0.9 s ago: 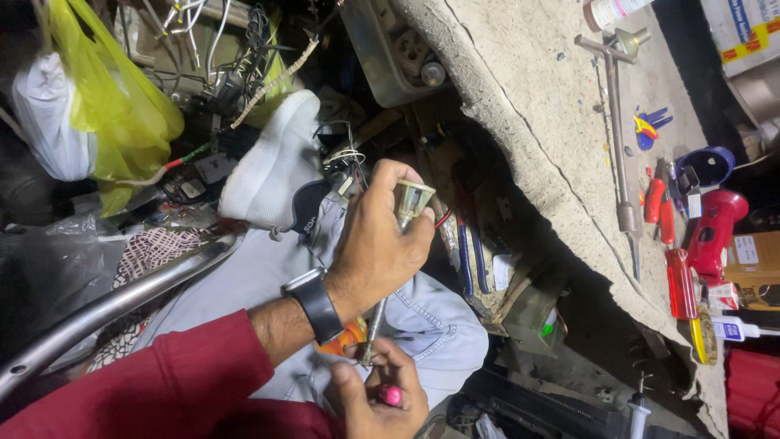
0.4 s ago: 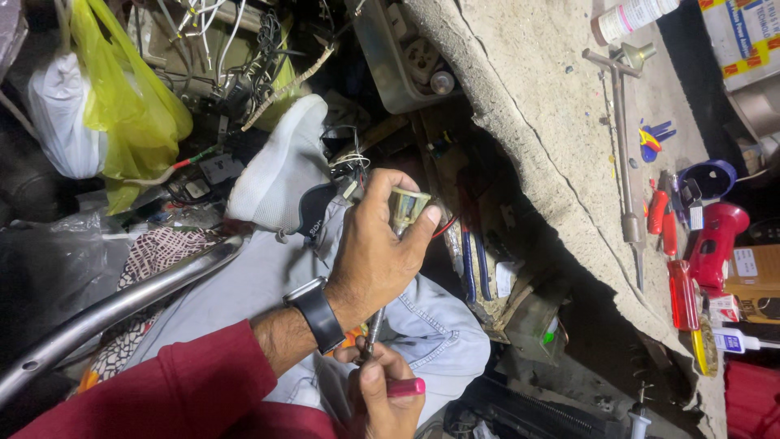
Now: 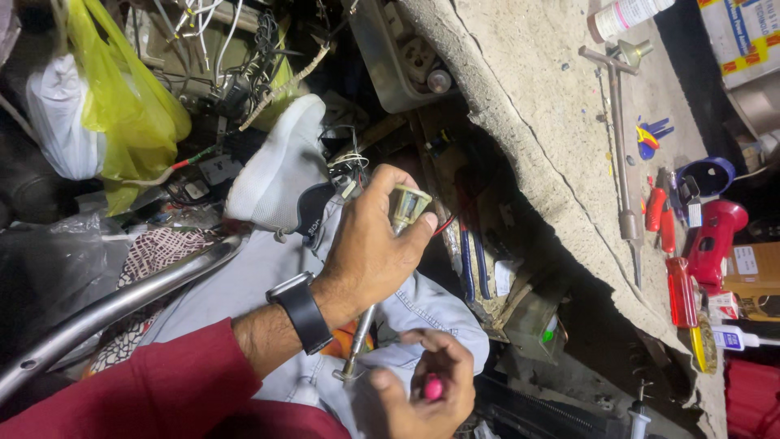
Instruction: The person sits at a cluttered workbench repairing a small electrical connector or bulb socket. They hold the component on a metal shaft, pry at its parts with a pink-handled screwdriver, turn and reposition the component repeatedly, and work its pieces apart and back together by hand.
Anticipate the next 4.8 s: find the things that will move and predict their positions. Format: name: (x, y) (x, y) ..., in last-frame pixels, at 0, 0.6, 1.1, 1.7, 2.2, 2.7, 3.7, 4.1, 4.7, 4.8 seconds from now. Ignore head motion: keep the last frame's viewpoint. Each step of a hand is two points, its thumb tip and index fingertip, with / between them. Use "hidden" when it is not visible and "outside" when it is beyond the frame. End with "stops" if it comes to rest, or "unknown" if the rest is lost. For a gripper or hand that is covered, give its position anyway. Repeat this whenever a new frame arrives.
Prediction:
metal shaft with cone-shaped socket: (367, 318) (375, 307) (375, 311) (347, 327) (328, 337) (328, 334) (329, 338) (334, 326) (399, 290) (400, 290)
pink-handled screwdriver: (433, 388) (374, 409) (392, 406) (467, 369) (469, 340) (469, 341) (463, 346) (505, 356) (420, 369) (423, 372)
left hand: (431, 216)/(413, 194) (420, 200)/(391, 182) (427, 208)/(400, 186) (433, 249)/(424, 216) (426, 282)/(433, 247) (422, 297)/(444, 258) (423, 303)/(437, 261) (429, 287)/(439, 245) (426, 233)/(407, 182) (425, 236)/(411, 183)
right hand: (371, 368)/(421, 332) (354, 357)/(386, 356) (346, 375)/(359, 355) (402, 348)/(453, 290) (421, 335)/(439, 268) (422, 351)/(439, 285) (423, 337)/(442, 281) (438, 324)/(459, 282) (397, 351)/(386, 327) (409, 355)/(389, 328)

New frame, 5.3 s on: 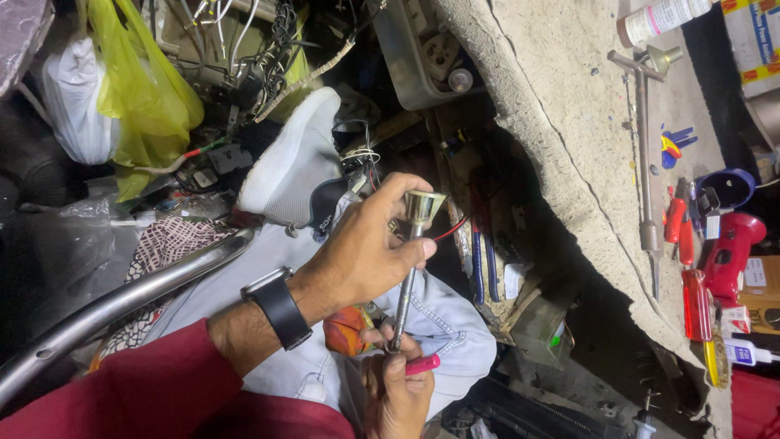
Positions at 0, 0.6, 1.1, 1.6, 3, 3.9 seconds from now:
metal shaft with cone-shaped socket: (408, 280) (407, 282) (408, 286) (408, 286) (374, 340) (379, 336)
pink-handled screwdriver: (420, 365) (412, 376) (411, 383) (416, 387) (472, 348) (474, 356)
left hand: (430, 246)/(428, 191) (426, 254)/(427, 198) (428, 259)/(431, 203) (426, 258)/(426, 209) (420, 325)/(454, 282) (424, 325)/(455, 282)
right hand: (398, 356)/(390, 328) (383, 353)/(390, 328) (375, 357)/(391, 335) (377, 362)/(388, 340) (440, 338)/(444, 296) (438, 343)/(456, 302)

